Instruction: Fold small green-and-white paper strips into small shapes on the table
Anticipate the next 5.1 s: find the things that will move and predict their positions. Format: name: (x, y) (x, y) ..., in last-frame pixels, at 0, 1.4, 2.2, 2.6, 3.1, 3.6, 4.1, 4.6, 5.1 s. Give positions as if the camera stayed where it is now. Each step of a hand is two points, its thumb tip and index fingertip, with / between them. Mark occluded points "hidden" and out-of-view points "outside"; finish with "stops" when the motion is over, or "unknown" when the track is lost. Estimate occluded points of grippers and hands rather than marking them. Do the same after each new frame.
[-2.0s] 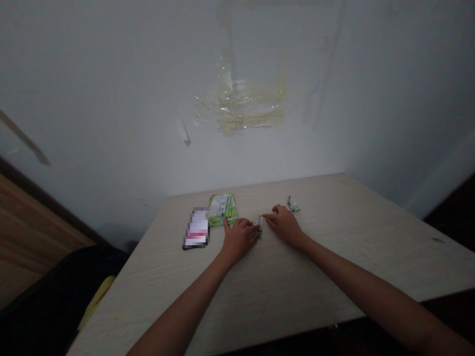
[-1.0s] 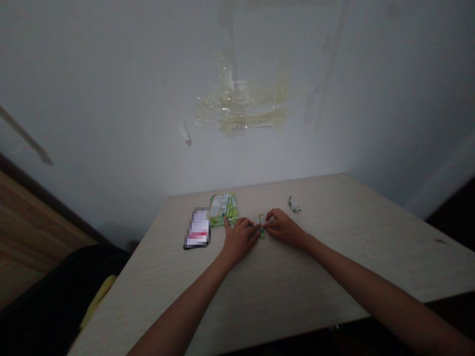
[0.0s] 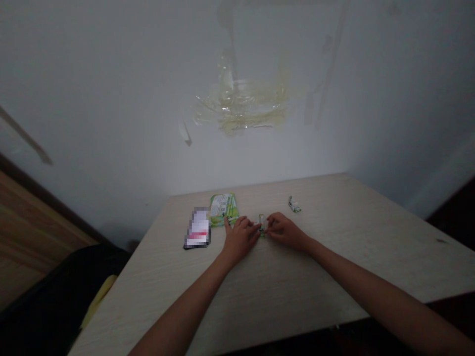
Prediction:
right hand: (268, 235)/(265, 236) (268, 230)/(265, 231) (266, 221)/(265, 220) (267, 218)/(263, 215) (267, 219)/(263, 215) (267, 221)/(263, 219) (267, 225)/(264, 226) (269, 232)/(265, 234) (270, 238)/(265, 240)

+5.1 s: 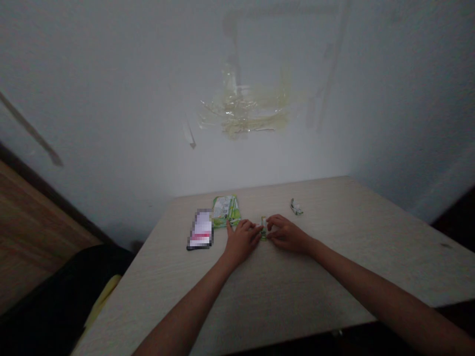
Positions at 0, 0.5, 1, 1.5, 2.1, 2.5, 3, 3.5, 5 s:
left hand: (260, 235)/(264, 228) (260, 235)/(264, 228) (260, 236)/(264, 228) (260, 236)/(264, 228) (260, 236)/(264, 228) (259, 235)/(263, 230) (259, 237)/(260, 230) (259, 234)/(260, 230) (259, 228)/(256, 219)
right hand: (272, 240)/(266, 242) (271, 245)/(266, 247) (272, 236)/(266, 236) (271, 227)/(266, 225) (270, 220)/(265, 216) (271, 224)/(266, 218) (272, 226)/(266, 223) (271, 227)/(266, 224) (261, 226)/(256, 219)

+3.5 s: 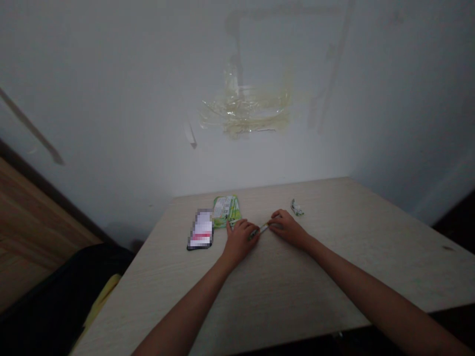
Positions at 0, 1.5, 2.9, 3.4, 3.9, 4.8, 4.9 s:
left hand: (259, 234)/(261, 231) (260, 229)/(257, 220) (254, 232)/(258, 224) (252, 237)/(260, 230) stops
right hand: (271, 227)/(267, 224) (261, 226)/(257, 219) (269, 226)/(263, 224) (270, 231)/(265, 231) (266, 235)/(264, 233) (268, 236)/(260, 235) (268, 236)/(259, 235)

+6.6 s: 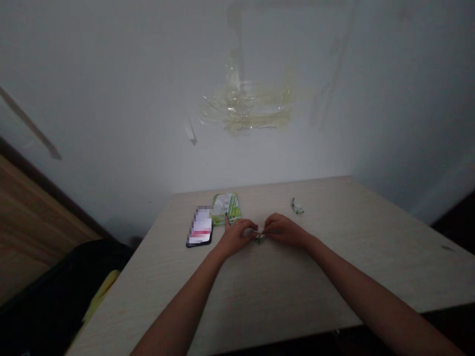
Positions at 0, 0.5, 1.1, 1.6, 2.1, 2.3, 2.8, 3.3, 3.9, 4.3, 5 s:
small green-and-white folded paper strip: (258, 235) (259, 237) (259, 234) (259, 225) (264, 219) (262, 221) (260, 221) (260, 226) stops
left hand: (255, 235)/(257, 230) (259, 238)/(258, 235) (256, 235)/(254, 231) (254, 230)/(253, 222) (253, 227)/(254, 217) (254, 227)/(255, 217) (255, 225)/(254, 220) (256, 231)/(256, 226) (256, 230)/(257, 227) (258, 231)/(256, 226) (259, 233)/(261, 228)
right hand: (267, 236)/(262, 235) (265, 236)/(263, 234) (264, 234)/(262, 228) (267, 225)/(266, 222) (271, 223)/(268, 221) (271, 227)/(267, 225) (269, 227)/(266, 224) (266, 227)/(259, 223) (269, 223)/(264, 220) (267, 225)/(262, 220) (267, 223)/(267, 219)

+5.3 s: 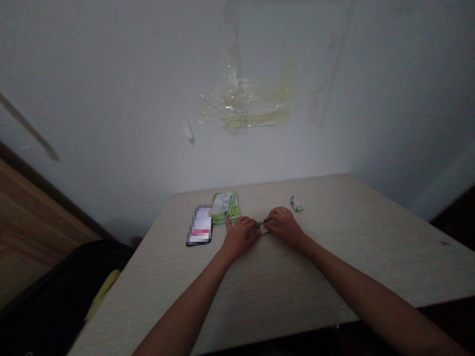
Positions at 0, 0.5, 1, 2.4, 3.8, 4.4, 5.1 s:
left hand: (260, 232)/(261, 229) (261, 232)/(260, 232) (261, 230)/(262, 225) (262, 231)/(263, 228) (262, 231)/(264, 225) (262, 231)/(264, 223) (260, 231)/(260, 219)

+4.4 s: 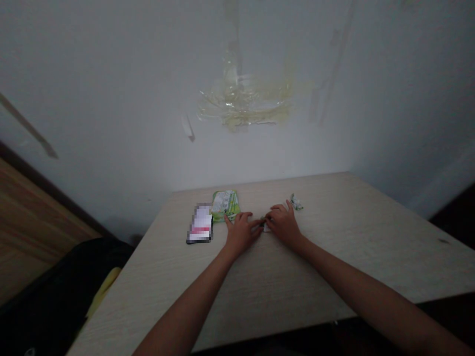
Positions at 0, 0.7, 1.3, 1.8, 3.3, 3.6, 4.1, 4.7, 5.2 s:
left hand: (262, 229)/(264, 221) (260, 228)/(260, 217) (259, 228)/(261, 222) (260, 228)/(259, 219) (255, 225)/(255, 220) stops

